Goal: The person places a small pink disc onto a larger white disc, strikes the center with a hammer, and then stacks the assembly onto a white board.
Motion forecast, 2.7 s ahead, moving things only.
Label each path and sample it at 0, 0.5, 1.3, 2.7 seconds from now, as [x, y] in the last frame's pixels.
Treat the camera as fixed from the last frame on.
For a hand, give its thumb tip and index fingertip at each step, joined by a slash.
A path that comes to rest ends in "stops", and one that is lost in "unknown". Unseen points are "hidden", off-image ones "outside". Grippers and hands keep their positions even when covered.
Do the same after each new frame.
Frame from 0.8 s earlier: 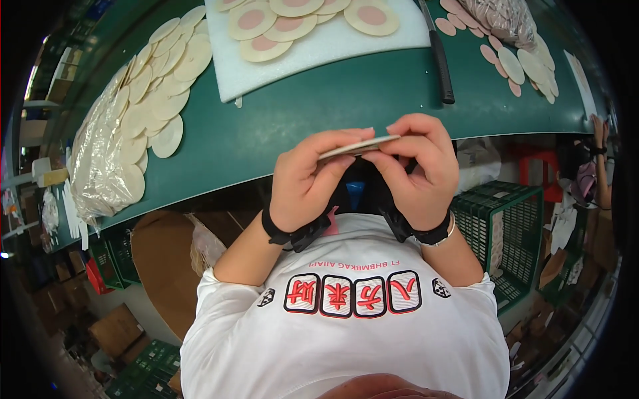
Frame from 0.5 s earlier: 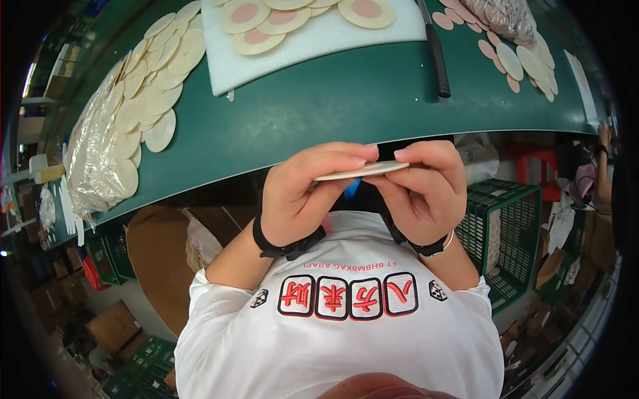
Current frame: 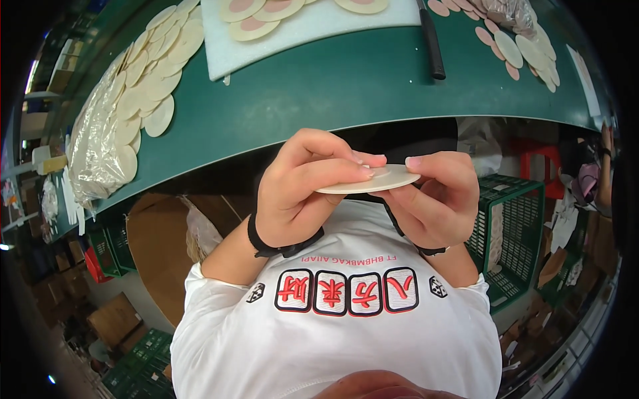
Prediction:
white disc with pink center: [368, 181] [383, 193] [371, 185] [371, 168]
left hand: [334, 182]/[368, 174] [348, 195]/[383, 186] [352, 186]/[374, 168] [349, 167]/[365, 153]
right hand: [380, 185]/[392, 186] [391, 192]/[408, 187] [384, 187]/[390, 168] [373, 170]/[395, 148]

